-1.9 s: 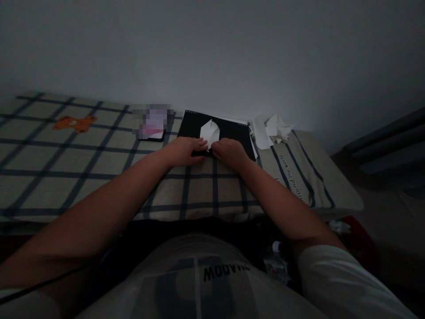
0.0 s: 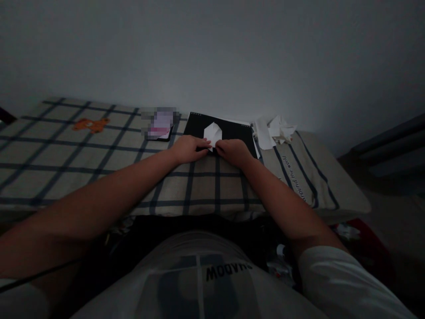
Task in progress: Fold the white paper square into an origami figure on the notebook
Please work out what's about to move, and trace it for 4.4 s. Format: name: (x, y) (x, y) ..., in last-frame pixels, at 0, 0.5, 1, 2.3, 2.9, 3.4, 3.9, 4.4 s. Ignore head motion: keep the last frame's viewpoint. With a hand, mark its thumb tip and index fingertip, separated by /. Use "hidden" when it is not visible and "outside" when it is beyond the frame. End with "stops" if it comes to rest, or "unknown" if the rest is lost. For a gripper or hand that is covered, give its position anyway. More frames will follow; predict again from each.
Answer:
left hand: (207, 152)/(211, 147) (208, 155)/(212, 147) (209, 156)/(212, 147) stops

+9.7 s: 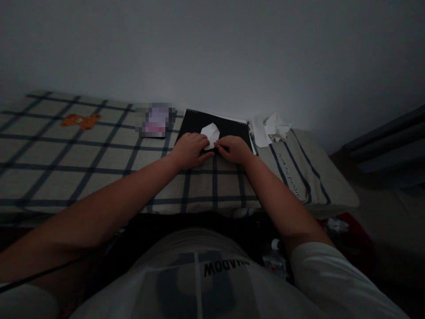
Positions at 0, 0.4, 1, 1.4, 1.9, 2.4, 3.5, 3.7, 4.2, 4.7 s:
left hand: (213, 154)/(208, 147) (212, 152)/(210, 145) (212, 153)/(210, 144) (212, 155)/(210, 145) (213, 155)/(210, 145) (212, 155)/(210, 144) (209, 151)/(210, 146) (208, 150)/(206, 149) (199, 148)/(195, 149) (200, 145)/(199, 137)
right hand: (217, 147)/(214, 149) (221, 140)/(215, 139) (218, 144)/(212, 139) (218, 142)/(213, 137) (219, 140)/(214, 135) (219, 143)/(213, 142) (213, 144)/(209, 134) (213, 143)/(210, 133) (219, 143)/(216, 139) (217, 144)/(216, 142)

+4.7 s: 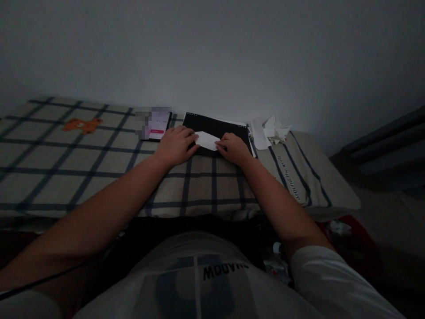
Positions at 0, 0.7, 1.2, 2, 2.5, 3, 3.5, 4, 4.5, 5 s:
white folded origami paper: (207, 141) (208, 144) (212, 148) (213, 151) (208, 147) stops
left hand: (199, 148)/(199, 140) (208, 164)/(210, 151) (213, 168)/(217, 154) (211, 166)/(215, 155) (208, 162)/(207, 152) (210, 163)/(209, 150) (212, 162)/(210, 150) (213, 164)/(209, 150) (212, 165)/(210, 150) (209, 162)/(211, 149)
right hand: (217, 146)/(215, 145) (215, 147)/(210, 147) (217, 143)/(211, 136) (220, 145)/(216, 147) (220, 151)/(215, 153) (217, 151)/(213, 154) (215, 149)/(212, 151) (224, 149)/(217, 149) (218, 150)/(214, 150) (223, 147)/(214, 141)

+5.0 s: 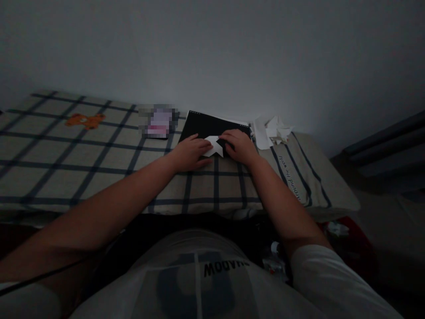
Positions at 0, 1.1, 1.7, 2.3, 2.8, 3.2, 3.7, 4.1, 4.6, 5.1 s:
white folded origami paper: (213, 146) (205, 142) (211, 142) stops
right hand: (226, 146)/(217, 140) (218, 146)/(209, 141) (221, 143)/(212, 138) (222, 144)/(218, 131) (221, 144)/(218, 132) (222, 145)/(223, 145) (225, 149)/(221, 151) (225, 151)/(215, 150) (220, 153)/(214, 153) (220, 148)/(215, 150)

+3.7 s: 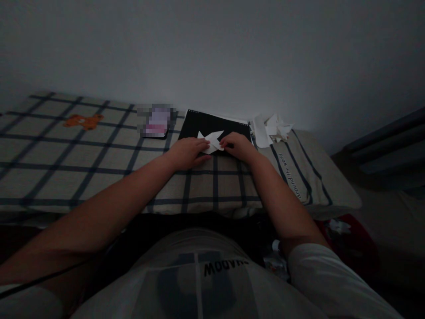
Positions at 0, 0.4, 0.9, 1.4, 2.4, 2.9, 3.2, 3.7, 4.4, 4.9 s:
white folded origami paper: (212, 142) (212, 142) (212, 142) (212, 143) (213, 144) (212, 143) (213, 144) (212, 145) (216, 138) (240, 135)
left hand: (210, 157)/(208, 149) (210, 160)/(212, 145) (211, 162)/(212, 147) (213, 164)/(213, 147) (213, 162)/(211, 145) (212, 157)/(210, 145) (212, 158)/(210, 145) (209, 156)/(211, 150) (214, 143)/(217, 133) (236, 142)/(237, 144)
right hand: (224, 148)/(220, 150) (224, 150)/(214, 149) (219, 152)/(212, 152) (219, 146)/(214, 149) (224, 148)/(221, 148) (220, 150)/(215, 149) (222, 149)/(223, 153) (216, 152)/(216, 151) (226, 142)/(221, 141) (250, 142)/(244, 142)

